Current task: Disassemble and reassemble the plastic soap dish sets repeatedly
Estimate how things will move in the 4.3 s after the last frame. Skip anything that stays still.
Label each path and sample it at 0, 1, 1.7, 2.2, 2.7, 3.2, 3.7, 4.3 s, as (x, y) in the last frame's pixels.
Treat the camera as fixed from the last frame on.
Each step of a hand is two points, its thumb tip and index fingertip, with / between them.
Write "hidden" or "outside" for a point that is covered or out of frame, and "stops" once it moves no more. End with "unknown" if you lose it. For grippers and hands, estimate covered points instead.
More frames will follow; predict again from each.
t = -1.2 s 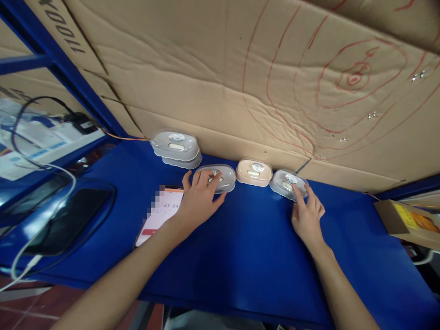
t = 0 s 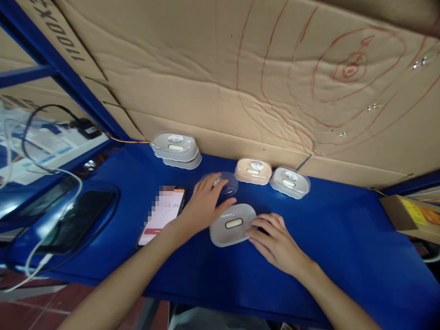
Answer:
clear soap dish lid with sticker: (220, 184) (214, 175) stops
gray slotted soap dish tray: (233, 225) (245, 232) (228, 198) (228, 203) (222, 202) (218, 199) stops
cream soap dish base: (234, 224) (244, 239) (231, 233) (212, 250) (203, 239) stops
clear soap dish lid with sticker: (254, 169) (254, 169) (254, 169) (254, 169) (254, 169) (251, 177) (244, 179) (251, 176)
peach slotted soap dish tray: (253, 172) (253, 172) (253, 172) (253, 172) (253, 172) (250, 181) (233, 192) (249, 218)
cream soap dish base: (253, 172) (253, 172) (253, 172) (253, 172) (253, 172) (250, 181) (250, 193) (249, 219)
left hand: (231, 201)/(229, 184) (254, 223)/(250, 218) (228, 214)/(232, 198) (236, 222)/(236, 204) (243, 215)/(242, 202) (239, 210)/(241, 197) (236, 193)/(227, 175) (248, 228)/(244, 192)
right hand: (253, 238)/(246, 235) (266, 242)/(257, 239) (245, 253)/(238, 254) (231, 268)/(220, 266) (260, 193)/(252, 179) (250, 192)/(252, 170) (248, 194)/(245, 170) (254, 188)/(249, 173)

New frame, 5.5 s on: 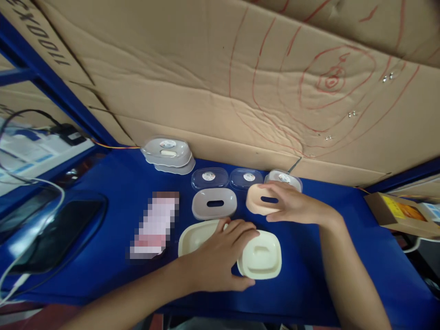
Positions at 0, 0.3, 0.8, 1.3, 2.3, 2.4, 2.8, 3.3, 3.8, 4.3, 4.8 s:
peach slotted soap dish tray: (265, 199) (256, 203) stops
gray slotted soap dish tray: (285, 182) (285, 182) (281, 185) (281, 184) (256, 227) (256, 226) (256, 221) (269, 220) (299, 209) (291, 209) (292, 208)
cream soap dish base: (282, 186) (282, 186) (281, 185) (281, 185) (256, 227) (256, 226) (255, 221) (256, 239) (265, 250) (267, 245) (263, 241)
left hand: (251, 286)/(261, 236) (248, 279)/(255, 249) (249, 280)/(257, 245) (249, 248)/(254, 229) (255, 246)/(246, 206) (253, 246)/(246, 206) (252, 239)/(245, 203) (253, 253)/(249, 207) (261, 283)/(260, 224) (260, 273)/(258, 218) (258, 276)/(255, 215)
right hand: (267, 216)/(257, 188) (258, 222)/(245, 195) (281, 192)/(287, 164) (280, 195)/(283, 169) (279, 195)/(280, 173) (276, 195)/(277, 172) (267, 206)/(259, 176) (274, 240)/(257, 192) (297, 224)/(295, 197) (287, 222)/(284, 195) (268, 285)/(258, 214)

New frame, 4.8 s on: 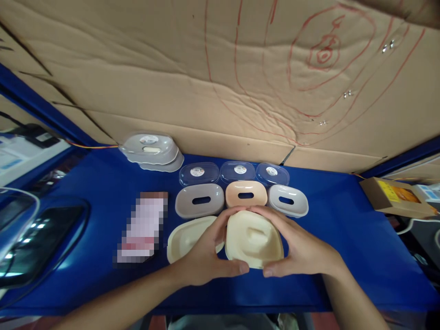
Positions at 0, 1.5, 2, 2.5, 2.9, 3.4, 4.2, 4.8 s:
gray slotted soap dish tray: (200, 200) (200, 200) (200, 200) (200, 200) (200, 200) (200, 200) (197, 203) (188, 247)
cream soap dish base: (192, 238) (192, 238) (192, 238) (192, 238) (201, 252) (195, 267) (190, 267) (190, 256)
cream soap dish base: (254, 239) (299, 234) stops
left hand: (249, 276)/(246, 211) (250, 253)/(249, 245) (208, 211)/(213, 190) (215, 217)/(218, 200) (199, 274)/(199, 229) (178, 275)/(164, 231) (172, 257)/(190, 248) (164, 241)/(192, 231)
right hand: (261, 282)/(249, 211) (287, 256)/(278, 241) (229, 297)/(226, 291) (224, 275)/(210, 264) (226, 275)/(210, 269) (220, 278)/(207, 275) (208, 216)/(201, 206) (208, 265)/(198, 260)

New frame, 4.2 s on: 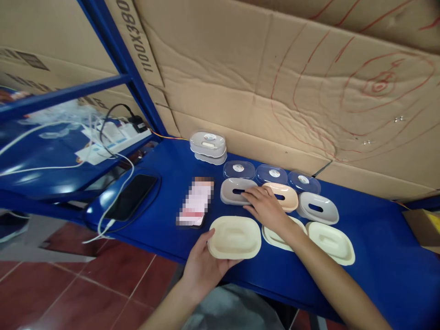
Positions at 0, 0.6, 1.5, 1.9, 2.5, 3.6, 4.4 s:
clear soap dish lid with sticker: (239, 171) (239, 171) (239, 171) (237, 181) (238, 224) (246, 219) (241, 166)
gray slotted soap dish tray: (239, 192) (235, 221) (239, 227) (238, 228) (238, 230) (246, 222) (240, 169)
cream soap dish base: (234, 237) (235, 229) (239, 227) (238, 228) (238, 230) (246, 223) (240, 169)
left hand: (218, 228)/(232, 225) (213, 214)/(235, 212) (223, 221)/(236, 214) (221, 223)/(236, 214) (215, 215)/(240, 214) (237, 215)/(230, 205) (231, 159)/(229, 156)
right hand: (245, 204)/(240, 195) (247, 241)/(240, 234) (241, 194)/(234, 187) (238, 195)/(234, 171) (243, 251)/(234, 212) (247, 246)/(251, 210) (266, 248)/(264, 226)

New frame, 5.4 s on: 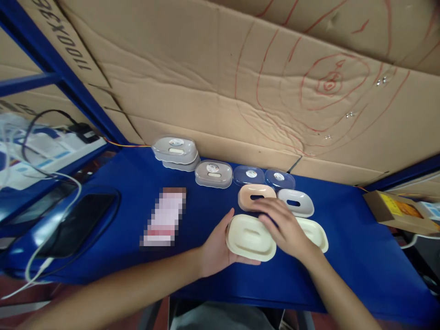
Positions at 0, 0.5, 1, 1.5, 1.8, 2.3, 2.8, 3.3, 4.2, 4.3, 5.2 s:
clear soap dish lid with sticker: (250, 175) (250, 175) (250, 175) (250, 175) (250, 175) (251, 188) (232, 206) (232, 206) (234, 207) (234, 208) (236, 210)
peach slotted soap dish tray: (257, 196) (258, 193) (236, 218) (235, 218) (236, 218) (237, 222) (231, 211) (230, 210) (232, 209) (233, 211) (235, 215)
cream soap dish base: (251, 237) (239, 227) (233, 225) (235, 218) (236, 217) (238, 221) (232, 209) (229, 208) (232, 208) (232, 209) (236, 213)
left hand: (236, 210)/(260, 224) (225, 205)/(247, 214) (222, 199)/(249, 209) (224, 201)/(244, 206) (224, 200)/(239, 204) (226, 203)/(241, 208) (216, 194)/(238, 196) (212, 191)/(241, 196) (221, 193)/(242, 196) (221, 193)/(243, 197) (219, 195)/(238, 200)
right hand: (259, 218)/(249, 208) (260, 210)/(258, 195) (243, 238)/(234, 224) (243, 238)/(234, 216) (253, 196)/(249, 181) (253, 198)/(252, 183) (242, 219)/(234, 199) (241, 220)/(232, 201) (240, 226)/(229, 216) (236, 230)/(230, 217) (250, 223)/(238, 197)

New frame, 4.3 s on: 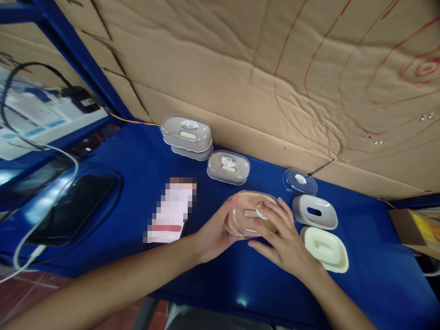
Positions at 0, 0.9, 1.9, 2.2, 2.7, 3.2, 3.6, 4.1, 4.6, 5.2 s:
clear soap dish lid with sticker: (252, 212) (252, 213) (268, 177) stops
peach slotted soap dish tray: (250, 215) (251, 220) (267, 181) (265, 177) stops
cream soap dish base: (250, 214) (252, 217) (267, 181) (265, 177) stops
gray slotted soap dish tray: (316, 212) (316, 212) (316, 212) (316, 212) (316, 212) (316, 212) (315, 212) (296, 223) (264, 239) (262, 231)
cream soap dish base: (325, 248) (325, 248) (325, 248) (325, 248) (326, 248) (289, 248) (269, 227) (268, 228) (257, 229) (270, 229)
left hand: (240, 195)/(265, 202) (236, 195)/(257, 202) (238, 200)/(255, 213) (239, 200)/(254, 214) (244, 209)/(256, 222) (255, 206)/(284, 223) (241, 196)/(266, 208) (247, 206)/(273, 217) (252, 210)/(276, 219) (251, 211)/(266, 214)
right hand: (253, 238)/(249, 224) (268, 231)/(261, 203) (279, 196)/(274, 179) (279, 189)/(271, 178) (312, 266)/(320, 240) (263, 273)/(265, 245) (309, 217)/(309, 210) (288, 242)/(294, 224) (254, 272)/(257, 241) (292, 204)/(299, 188)

